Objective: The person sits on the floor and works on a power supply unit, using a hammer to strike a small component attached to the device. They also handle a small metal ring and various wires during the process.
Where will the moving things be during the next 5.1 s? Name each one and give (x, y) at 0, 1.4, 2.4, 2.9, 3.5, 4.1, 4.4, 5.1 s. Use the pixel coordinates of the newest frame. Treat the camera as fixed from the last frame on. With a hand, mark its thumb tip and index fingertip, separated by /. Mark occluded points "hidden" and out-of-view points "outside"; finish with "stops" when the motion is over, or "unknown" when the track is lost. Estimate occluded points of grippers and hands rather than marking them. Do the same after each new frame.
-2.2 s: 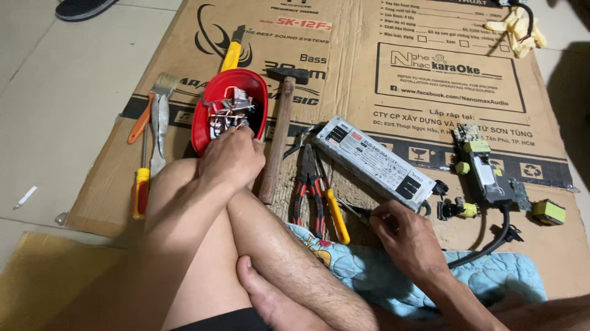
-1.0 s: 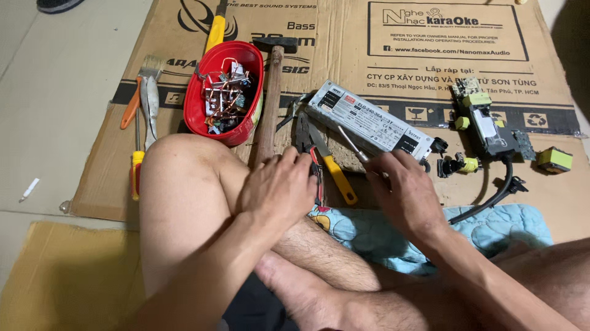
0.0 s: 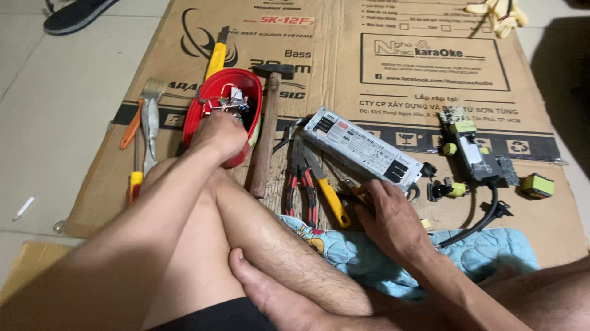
amber-handled screwdriver: (357, 192) hidden (373, 177) stops
slim yellow utility knife: (328, 193) (328, 193) (328, 175) (320, 175) stops
small copper-wound ring: hidden (375, 169) (474, 147) (517, 137) stops
tiny yellow cube component: (425, 223) (425, 223) (425, 223) (425, 223) (450, 182) (475, 142) (459, 137) (428, 128)
small black block component: (428, 170) (428, 170) (428, 170) (428, 170) (428, 170) (428, 170) (438, 163) (443, 139)
left hand: (240, 133)/(245, 134) (370, 169)/(371, 185) (356, 199)/(349, 193) (324, 220)/(327, 191) (344, 216)/(347, 191) (345, 218)/(348, 193) (344, 222)/(346, 196) (360, 214)/(352, 196)
right hand: (360, 210)/(361, 193) (368, 174)/(363, 166) (499, 112)/(492, 111) (391, 185)/(404, 157) (421, 214)/(432, 219) (480, 150)/(490, 145) (451, 165)/(440, 149) (451, 141)/(444, 139)

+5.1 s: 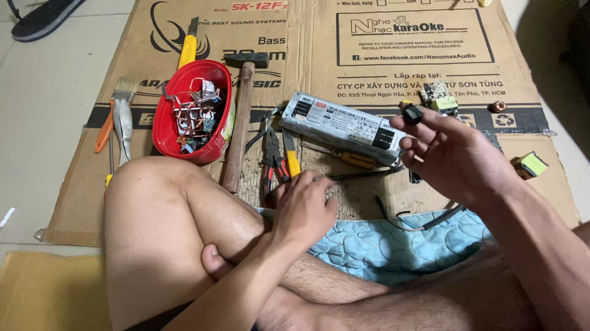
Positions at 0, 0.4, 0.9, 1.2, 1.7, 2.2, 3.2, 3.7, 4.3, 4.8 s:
yellow-taped transformer with black core: hidden hidden (439, 166) (444, 159) hidden hidden (439, 164) (408, 141) (408, 126) (372, 151)
small black block component: (411, 114) (375, 146) (180, 117) hidden hidden hidden hidden hidden hidden hidden
small black block component: (418, 171) (418, 171) (418, 171) (418, 171) (416, 173) (394, 164) hidden hidden hidden hidden
left hand: (339, 199)/(331, 182) (378, 148)/(371, 141) (191, 109)/(171, 106) (308, 184)/(301, 169) (315, 189)/(315, 184) (381, 170)/(381, 171) (263, 122)/(260, 126) (284, 167)/(288, 165) (299, 192)/(301, 197) (372, 165)/(358, 154)
right hand: (422, 115)/(415, 114) (384, 154)/(360, 136) (434, 169)/(434, 156) (432, 169)/(439, 149) (414, 171)/(419, 168) (402, 147)/(398, 171) (432, 168)/(441, 151) (408, 156)/(406, 132) (421, 131)/(422, 127) (387, 150)/(386, 153)

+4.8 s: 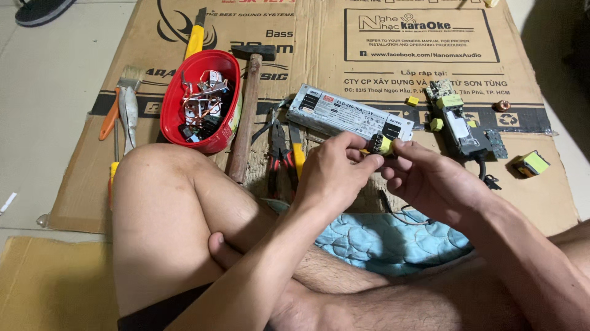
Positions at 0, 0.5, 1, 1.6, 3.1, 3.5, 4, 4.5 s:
amber-handled screwdriver: (347, 150) (347, 150) (347, 150) (347, 150) (467, 87) (454, 76) (444, 70) (424, 72)
yellow-taped transformer with black core: (381, 144) (374, 143) (376, 143) (373, 123) (374, 122) (372, 111) (362, 112) (367, 117)
left hand: (381, 158)/(367, 147) (365, 149)/(362, 137) (351, 160)/(357, 140) (318, 190)/(321, 194) (371, 141)/(365, 117) (381, 113)/(367, 101) (368, 118)/(362, 111) (363, 128)/(365, 108)
right hand: (395, 144)/(394, 148) (388, 150)/(385, 156) (390, 144)/(390, 145) (378, 138)/(385, 119) (475, 85)/(473, 91) (441, 80)/(449, 79) (448, 66)/(441, 80) (420, 76)/(424, 82)

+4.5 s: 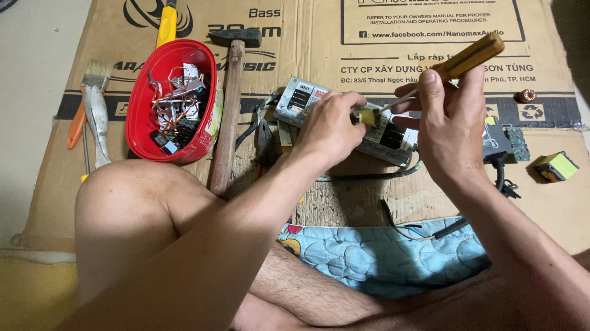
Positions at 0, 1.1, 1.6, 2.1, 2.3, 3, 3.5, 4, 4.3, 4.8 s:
wooden-handled hammer: (230, 109) (230, 109) (230, 109) (230, 109) (230, 109) (230, 109) (231, 101) (257, 121) (267, 130) (271, 144)
amber-handled screwdriver: (438, 75) (397, 76) (403, 87) (420, 79) (410, 72) (391, 72) (387, 71) (389, 65) (388, 66) (384, 63)
yellow-taped transformer with black core: (366, 117) (361, 120) (358, 117) (363, 120) (365, 121) (357, 126) stops
left hand: (361, 128)/(364, 102) (350, 129)/(356, 113) (355, 128)/(358, 113) (347, 134)/(358, 114) (357, 132)/(362, 115) (333, 143)/(332, 107) (259, 161)/(240, 143) (256, 86)/(258, 118) (270, 101)/(279, 124) (276, 147)/(273, 158)
right hand: (431, 71)/(435, 77) (381, 79)/(404, 71) (372, 103)/(413, 80) (397, 91)/(424, 63) (383, 92)/(407, 68) (370, 93)/(395, 64) (370, 96)/(389, 68) (367, 94)/(389, 72) (368, 95)/(386, 73) (367, 92)/(378, 64)

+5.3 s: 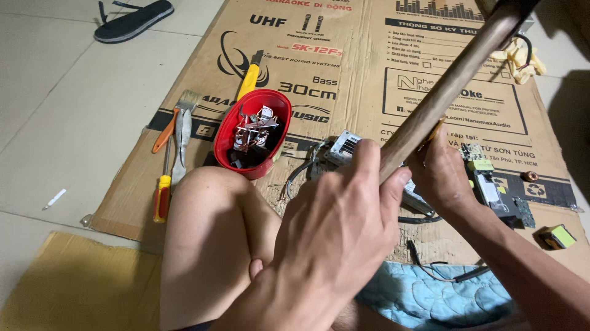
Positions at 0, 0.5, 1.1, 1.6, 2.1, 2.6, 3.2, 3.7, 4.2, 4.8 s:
wooden-handled hammer: (415, 129) (384, 133) (327, 168) (318, 166) stops
amber-handled screwdriver: (431, 133) (433, 144) (468, 153) (457, 158) (460, 157) (460, 154) (440, 148) (433, 145) (438, 151) (466, 161)
yellow-taped transformer with black core: (412, 172) (412, 172) (412, 172) (412, 172) (416, 172) (407, 172) (397, 169) (403, 166) (403, 167) (409, 167)
left hand: (406, 170)/(375, 176) (385, 167)/(360, 175) (335, 173)/(329, 187) (395, 182)/(383, 165) (407, 185)/(403, 168) (387, 184)/(392, 168) (382, 181)/(380, 171) (386, 171)/(386, 168) (382, 174)/(388, 163) (396, 179)/(397, 164)
right hand: (407, 150)/(424, 137) (418, 160)/(433, 145) (448, 150)/(466, 154) (438, 155)/(447, 155) (443, 152)/(448, 157) (437, 153)/(450, 152) (417, 150)/(436, 146) (412, 153)/(435, 146) (415, 154)/(436, 149) (446, 155)/(454, 157)

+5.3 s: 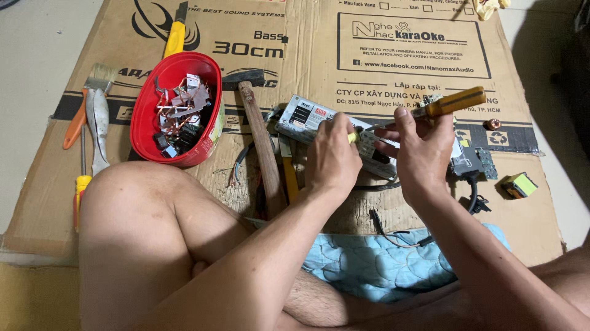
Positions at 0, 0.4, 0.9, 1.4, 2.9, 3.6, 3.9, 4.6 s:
amber-handled screwdriver: (427, 110) (413, 110) (404, 108) (395, 106) (396, 108) (385, 105) (379, 106) (377, 103)
left hand: (348, 147)/(348, 135) (351, 151)/(348, 129) (347, 144)/(355, 128) (347, 140)/(355, 127) (348, 148)/(351, 125) (351, 141)/(356, 129) (351, 144)/(348, 126) (276, 125)/(281, 130)
right hand: (405, 107)/(416, 111) (391, 112)/(404, 112) (380, 110)/(397, 108) (370, 114)/(391, 104) (375, 119)/(395, 111) (363, 116)/(388, 107) (358, 118)/(381, 111) (353, 118)/(379, 113)

